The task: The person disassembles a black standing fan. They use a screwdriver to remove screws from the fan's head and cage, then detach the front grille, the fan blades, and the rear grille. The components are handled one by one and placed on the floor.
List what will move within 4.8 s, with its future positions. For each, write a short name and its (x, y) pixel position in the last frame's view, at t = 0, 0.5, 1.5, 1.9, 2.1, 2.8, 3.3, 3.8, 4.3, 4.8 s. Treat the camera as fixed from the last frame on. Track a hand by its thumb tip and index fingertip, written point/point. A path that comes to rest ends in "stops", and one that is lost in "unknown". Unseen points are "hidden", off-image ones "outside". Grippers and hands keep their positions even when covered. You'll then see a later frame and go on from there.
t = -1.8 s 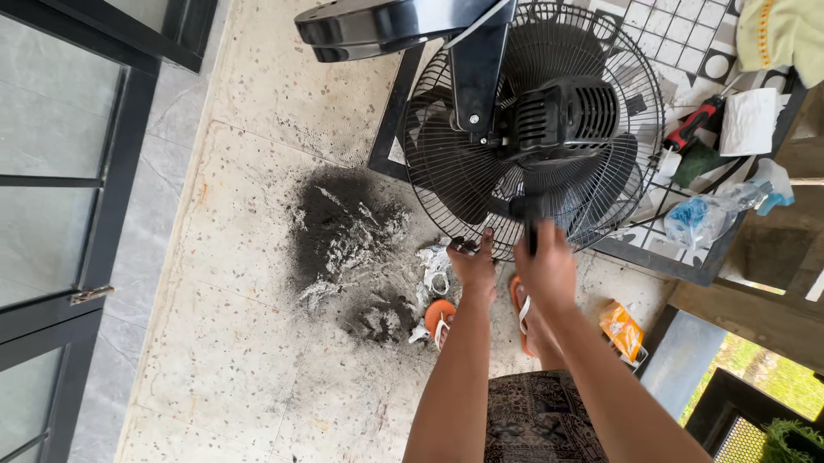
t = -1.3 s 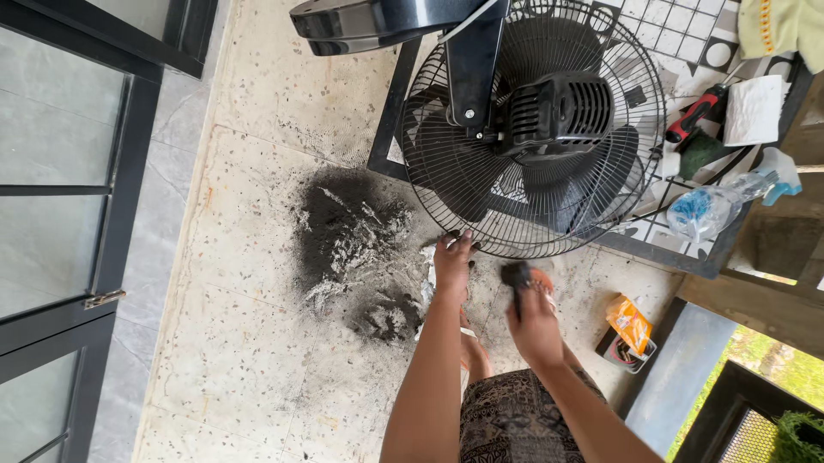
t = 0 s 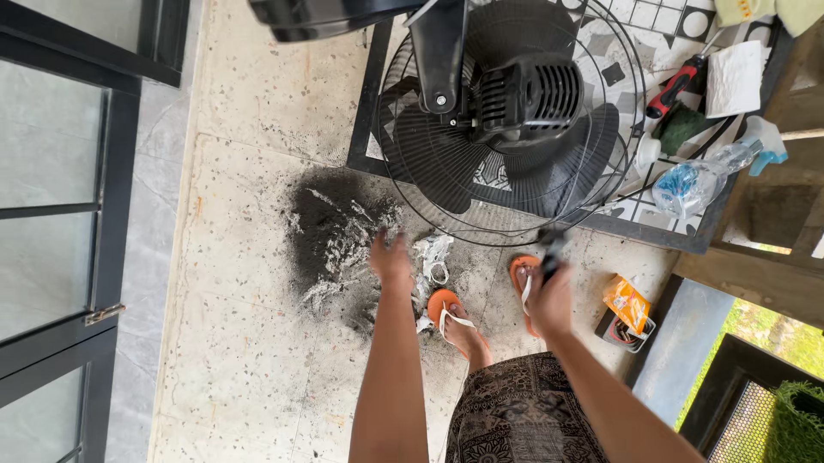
small black brush: (551, 253) (466, 241) (403, 196) (459, 239) (445, 264) (416, 224) (457, 238) (486, 188) (424, 198) (395, 135)
left hand: (402, 237)/(386, 232) (344, 244)/(371, 217) (365, 230)/(406, 216) (367, 233)/(402, 220) (373, 226)/(411, 216) (372, 217)/(414, 207) (384, 214)/(411, 201) (438, 208)/(436, 218) (448, 221)/(447, 221) (460, 218)/(451, 221)
right hand: (534, 267)/(552, 262) (463, 268)/(476, 249) (423, 231)/(409, 206) (469, 265)/(458, 255) (464, 275)/(458, 269) (429, 256)/(415, 232) (461, 270)/(457, 249) (485, 206)/(495, 179) (429, 233)/(427, 195) (396, 176)/(394, 146)

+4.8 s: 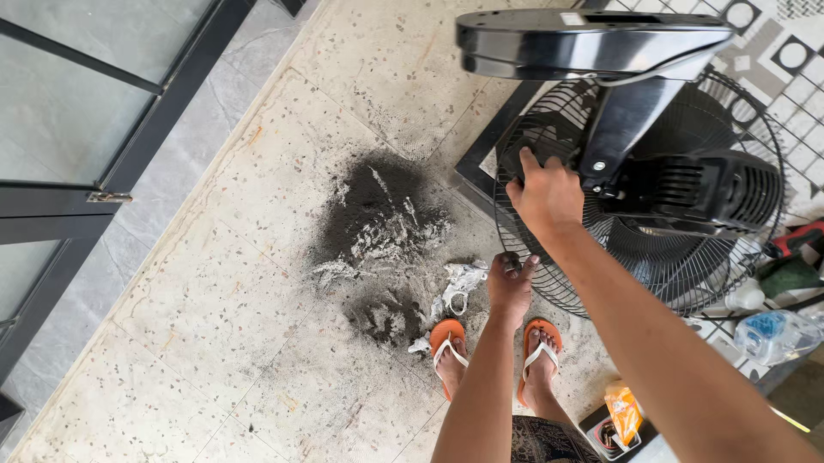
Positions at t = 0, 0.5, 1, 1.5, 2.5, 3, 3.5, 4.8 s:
black electric fan: (646, 180) (637, 184) (640, 179) (645, 181) (676, 176) (676, 173) (647, 177) (644, 181)
small black brush: (530, 157) (520, 126) (527, 230) (573, 233) (641, 266) (794, 183) (633, 176) (561, 152)
left hand: (536, 262)/(521, 260) (537, 260)/(522, 264) (532, 259)/(522, 255) (535, 260)/(519, 260) (527, 254)/(514, 255) (524, 249)/(506, 252) (534, 254)/(514, 258) (540, 260)/(521, 260)
right hand: (511, 197)/(522, 167) (512, 168)/(514, 130) (518, 250)/(518, 207) (557, 244)/(577, 205) (619, 297)/(659, 249) (779, 207)/(794, 169) (640, 196)/(637, 152) (571, 187)/(561, 153)

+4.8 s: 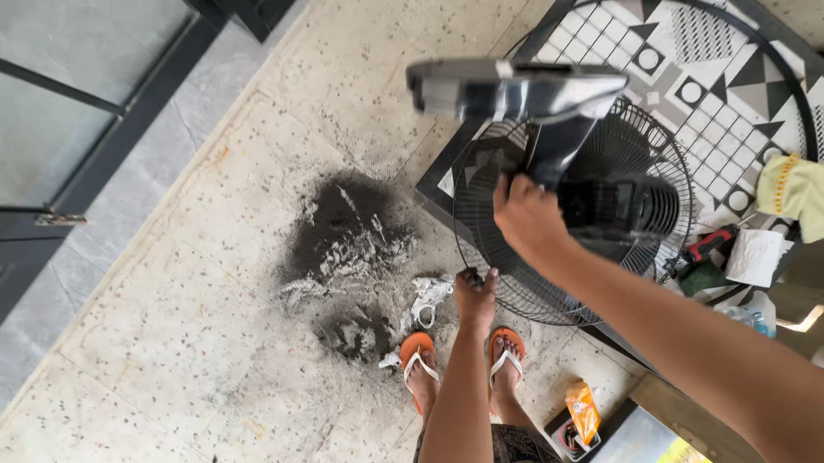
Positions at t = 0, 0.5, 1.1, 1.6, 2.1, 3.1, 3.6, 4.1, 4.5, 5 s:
black electric fan: (573, 199) (576, 204) (606, 211) (606, 220) (570, 232) (549, 243) (534, 254) (555, 251) (591, 250) (579, 210)
small black brush: (506, 174) (689, 259) (668, 264) (595, 319) (592, 311) (595, 224) (596, 104) outside (732, 24) (603, 204)
left hand: (496, 271)/(479, 272) (500, 229)/(451, 210) (588, 185)/(547, 172) (571, 192)/(523, 167) (528, 228)/(504, 200) (519, 262)/(512, 238) (494, 275)/(496, 251) (473, 242)/(496, 229) (602, 268)/(562, 202) (601, 190)/(560, 124)
right hand: (516, 205)/(506, 175) (672, 270)/(697, 255) (687, 219)/(636, 234) (617, 298)/(565, 283) (587, 324)/(574, 324) (625, 245)/(596, 227) (615, 151)/(603, 128) outside (757, 68)/(729, 19) (641, 226)/(607, 211)

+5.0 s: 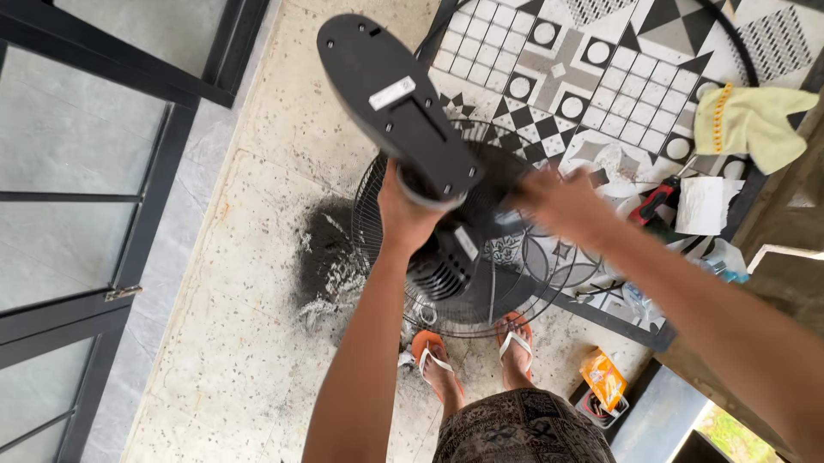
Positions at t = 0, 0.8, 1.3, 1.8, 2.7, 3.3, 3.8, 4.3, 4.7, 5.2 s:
black electric fan: (451, 219) (476, 209) (472, 208) (464, 210) (453, 223) (454, 208) (470, 185) (465, 175) stops
small black brush: (505, 195) (501, 274) (505, 267) (486, 241) (475, 252) (496, 229) (523, 204) (502, 193) (531, 214) (595, 181)
left hand: (465, 197)/(414, 147) (488, 173)/(438, 120) (497, 172)/(460, 126) (430, 225)/(420, 209) (432, 228)/(414, 203) (491, 249)/(416, 204) (481, 218)/(433, 175) (478, 221)/(437, 170) (470, 221)/(432, 166) (467, 220)/(428, 166)
right hand: (545, 208)/(510, 201) (521, 281)/(511, 264) (522, 275)/(510, 260) (505, 269)/(497, 243) (498, 279)/(480, 256) (517, 249)/(505, 223) (548, 231)/(520, 206) (523, 215)/(495, 203) (549, 232)/(521, 214) (610, 199)/(594, 182)

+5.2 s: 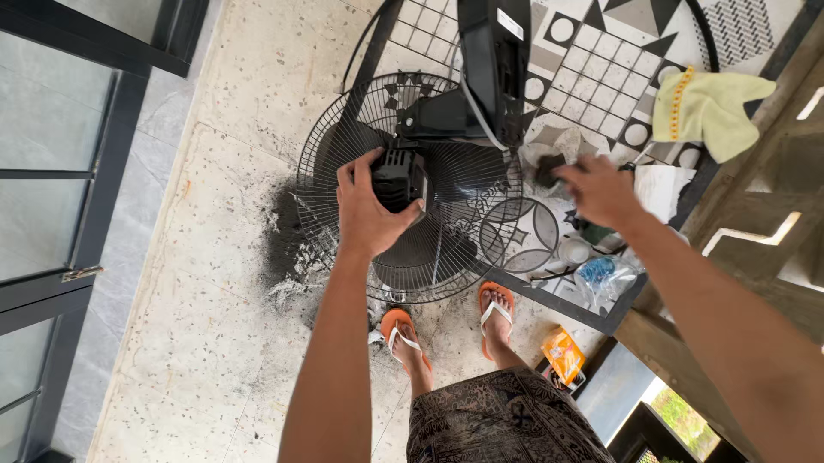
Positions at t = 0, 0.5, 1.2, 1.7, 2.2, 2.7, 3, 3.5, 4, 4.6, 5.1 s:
small black brush: (554, 170) (557, 130) (551, 179) (509, 210) (484, 228) (474, 231) (518, 228) (518, 246) (513, 222) (527, 166) hidden
right hand: (568, 188)/(553, 171) (573, 154)/(553, 140) (572, 203)/(552, 184) (529, 238)/(509, 219) (510, 258)/(487, 236) (491, 262)/(472, 237) (533, 256)/(522, 235) (529, 271)/(518, 247) (523, 243)/(510, 217) (523, 166)/(520, 150) (542, 111)/(529, 104)

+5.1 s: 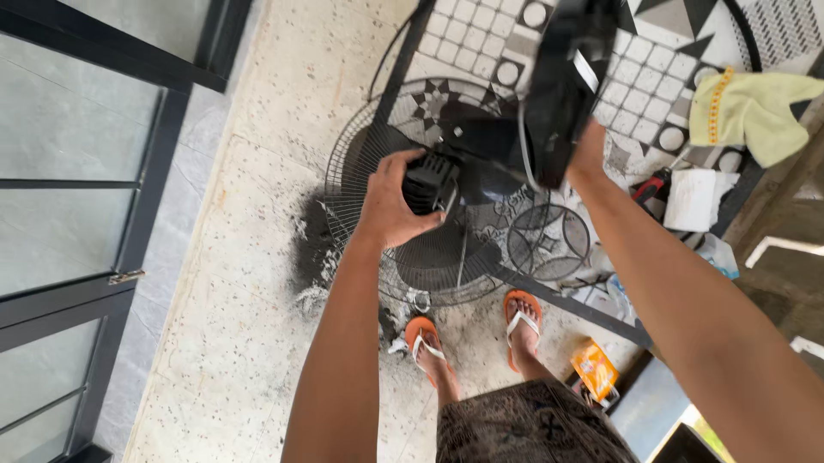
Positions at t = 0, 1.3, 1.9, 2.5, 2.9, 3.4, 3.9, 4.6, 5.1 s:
black electric fan: (444, 165) (459, 160) (445, 153) (428, 180) (436, 179) (437, 176) (452, 179) (451, 185) (453, 186)
red and black screwdriver: (651, 186) (651, 186) (651, 186) (626, 202) (559, 182) (394, 249) (430, 244) (429, 273) (434, 276)
left hand: (439, 222)/(420, 153) (460, 209)/(411, 160) (464, 177)/(384, 183) (470, 192)/(404, 210) (498, 234)/(455, 211) (385, 172)/(371, 151) (414, 175)/(407, 172) (420, 208)/(416, 201) (424, 214)/(418, 196)
right hand: (571, 116)/(557, 109) (547, 206)/(559, 187) (637, 104)/(654, 81) (628, 191)/(669, 176) (617, 183)/(626, 161) (439, 252)/(466, 248) (464, 254)/(486, 254) (456, 274)/(472, 270) (458, 278)/(473, 276)

